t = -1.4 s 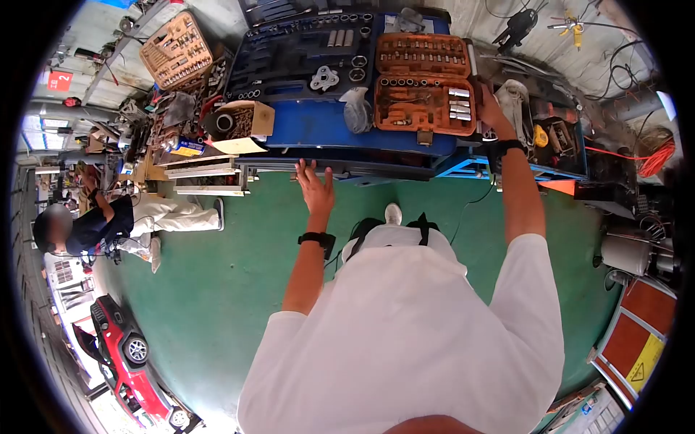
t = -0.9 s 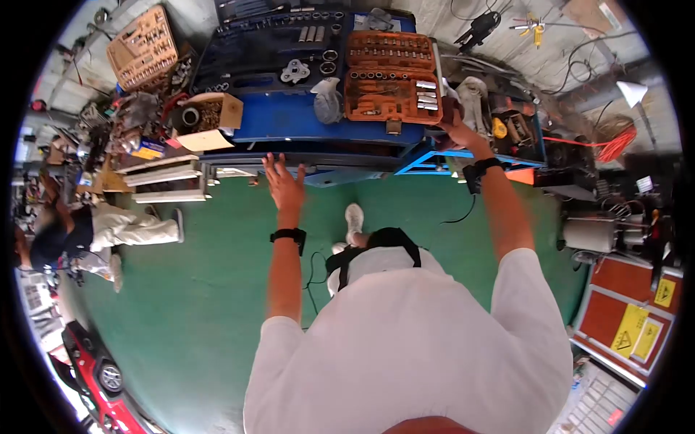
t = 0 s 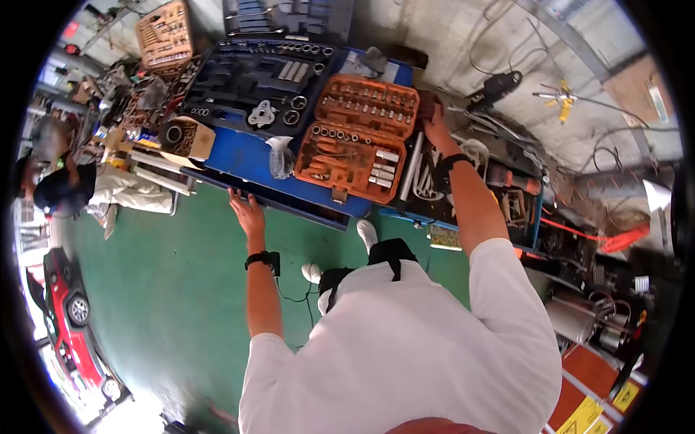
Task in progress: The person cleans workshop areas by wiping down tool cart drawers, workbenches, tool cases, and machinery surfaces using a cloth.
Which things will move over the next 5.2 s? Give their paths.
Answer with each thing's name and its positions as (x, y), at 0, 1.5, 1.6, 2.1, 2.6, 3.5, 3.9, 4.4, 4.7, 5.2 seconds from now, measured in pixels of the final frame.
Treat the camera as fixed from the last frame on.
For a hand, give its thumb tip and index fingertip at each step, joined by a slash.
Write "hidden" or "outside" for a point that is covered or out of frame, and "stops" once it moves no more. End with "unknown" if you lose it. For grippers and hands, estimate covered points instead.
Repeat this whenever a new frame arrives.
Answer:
dark maroon cleaning cloth: (428, 106) (404, 193) (409, 194) (517, 249) (507, 242) (482, 251) (428, 224) (417, 191) (417, 191) (404, 199)
left hand: (250, 194)/(231, 187) (407, 265)/(410, 255) (410, 268)/(412, 257) (451, 248)/(447, 244) (443, 245)/(440, 232) (483, 270)/(487, 237) (424, 236)/(423, 218) (414, 193)/(402, 181) (419, 187)/(400, 179) (403, 192)/(387, 189)
right hand: (421, 119)/(429, 102) (401, 201)/(413, 178) (408, 205)/(418, 181) (515, 255)/(521, 241) (501, 256)/(509, 242) (480, 253)/(476, 238) (483, 246)/(481, 238) (479, 242)/(483, 227) (471, 253)/(473, 237) (469, 259)/(471, 245)

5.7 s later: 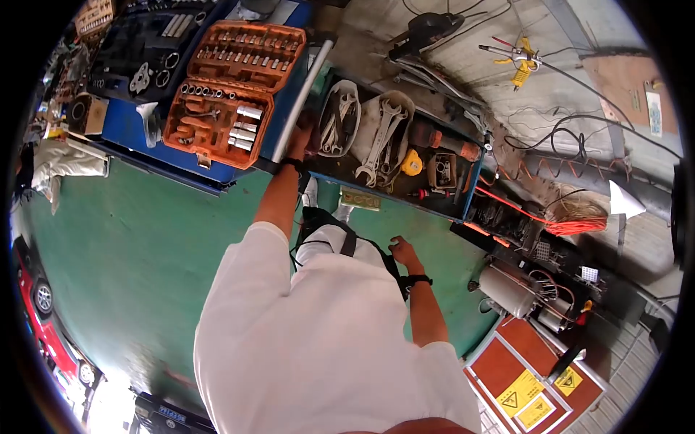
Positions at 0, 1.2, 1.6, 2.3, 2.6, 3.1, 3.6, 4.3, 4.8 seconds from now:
dark maroon cleaning cloth: (309, 128) (307, 179) (317, 186) (330, 194) (359, 200) (335, 193) (373, 209) (456, 229) (485, 219)
left hand: (315, 119)/(296, 111) (305, 179)/(290, 168) (322, 183)/(295, 178) (322, 187)/(317, 183) (351, 190)/(342, 187) (325, 184)/(321, 180) (374, 209)/(371, 196) (461, 241)/(451, 229) (432, 229)/(432, 213)
right hand: (390, 247)/(392, 239) (366, 218)/(356, 196) (425, 228)/(428, 206) (442, 232)/(448, 217) (439, 227)/(445, 214) (435, 223)/(443, 221) (431, 224)/(439, 216) (447, 236)/(458, 216) (482, 219)/(489, 211)

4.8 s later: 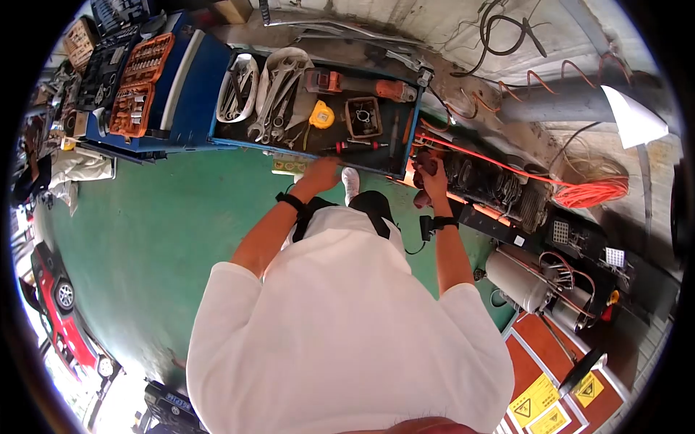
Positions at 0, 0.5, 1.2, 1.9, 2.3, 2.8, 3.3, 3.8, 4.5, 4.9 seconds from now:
dark maroon cleaning cloth: (425, 168) (413, 141) (420, 135) (424, 142) (414, 169) (415, 175) (415, 182) (383, 181) (308, 160) (287, 157)
left hand: (339, 181)/(340, 163) (329, 180)/(322, 156) (326, 183)/(325, 156) (321, 185)/(331, 160) (323, 184)/(332, 167) (322, 182)/(327, 172) (319, 183)/(324, 173) (329, 184)/(330, 166) (297, 169)/(297, 168) (281, 167)/(282, 155)
right hand: (419, 167)/(431, 158) (408, 133)/(414, 124) (416, 132)/(423, 119) (418, 151)/(422, 134) (412, 169)/(410, 161) (419, 179)/(412, 170) (421, 190)/(412, 183) (386, 188)/(379, 178) (316, 171)/(307, 154) (295, 165)/(290, 154)

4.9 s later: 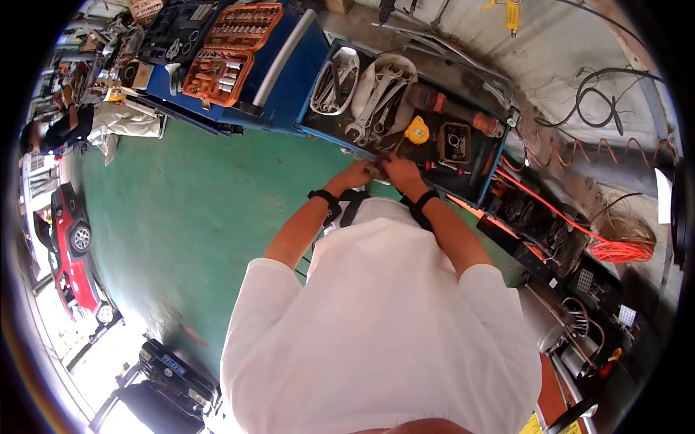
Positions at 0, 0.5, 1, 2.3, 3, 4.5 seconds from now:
dark maroon cleaning cloth: (382, 166) (432, 188) (431, 189) (313, 139) (320, 139) (409, 183)
left hand: (374, 174)/(376, 162) (337, 155)/(337, 141) (333, 159)/(337, 143) (321, 150)/(319, 143) (309, 134)/(313, 130) (405, 188)/(406, 181)
right hand: (389, 176)/(386, 163) (433, 200)/(435, 189) (426, 200)/(435, 188) (398, 210)/(397, 204) (425, 223)/(426, 218) (412, 199)/(414, 171)

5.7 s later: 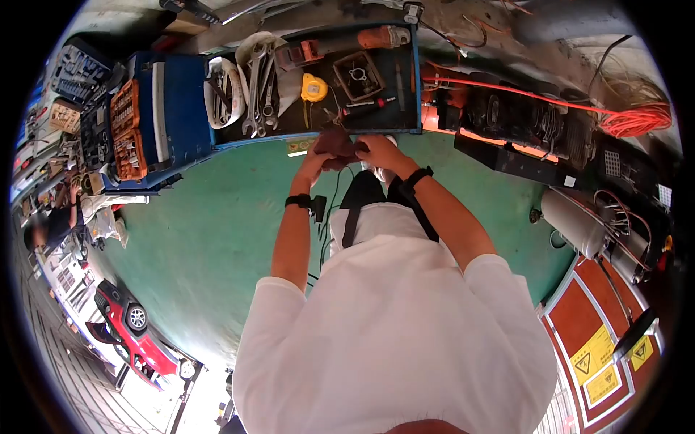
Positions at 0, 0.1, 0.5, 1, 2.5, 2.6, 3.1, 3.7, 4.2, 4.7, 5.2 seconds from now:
dark maroon cleaning cloth: (338, 146) (344, 152) (382, 163) (418, 178) (550, 175) (555, 176) (551, 179) (522, 195) (522, 167) (554, 201) (520, 173)
left hand: (334, 156)/(331, 136) (339, 163)/(338, 143) (378, 175)/(386, 156) (396, 182)/(402, 158) (496, 183)/(503, 162) (495, 182)/(502, 163) (493, 182)/(502, 164) (496, 192)/(501, 166) (500, 170)/(504, 154) (529, 193)/(547, 182) (509, 186)/(516, 166)
right hand: (358, 158)/(358, 146) (359, 162)/(365, 155) (385, 174)/(390, 150) (417, 178)/(423, 160) (545, 185)/(552, 169) (552, 186)/(559, 171) (548, 186)/(552, 173) (537, 206)/(539, 187) (536, 188)/(540, 172) (563, 213)/(573, 200) (526, 191)/(519, 193)

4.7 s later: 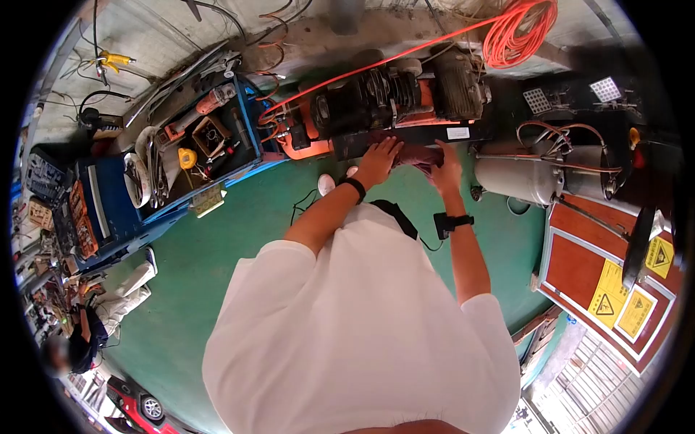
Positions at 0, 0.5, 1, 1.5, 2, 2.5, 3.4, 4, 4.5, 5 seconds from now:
dark maroon cleaning cloth: (417, 157) (360, 150) (388, 143) (440, 130) (485, 140) (485, 137) (461, 140) (440, 140) (434, 145) (462, 116)
left hand: (389, 165)/(401, 143) (356, 167)/(354, 146) (385, 168)/(389, 153) (381, 163)/(375, 147) (369, 167)/(355, 145) (362, 165)/(350, 147) (369, 168)/(354, 146) (378, 171)/(357, 146) (373, 163)/(354, 146) (406, 146)/(374, 146)
right hand: (432, 164)/(434, 144) (372, 163)/(371, 169) (398, 168)/(391, 149) (445, 142)/(440, 129) (487, 146)/(487, 136) (483, 142)/(483, 136) (469, 146)/(466, 134) (439, 157)/(430, 137) (443, 152)/(431, 142) (455, 99)/(453, 89)

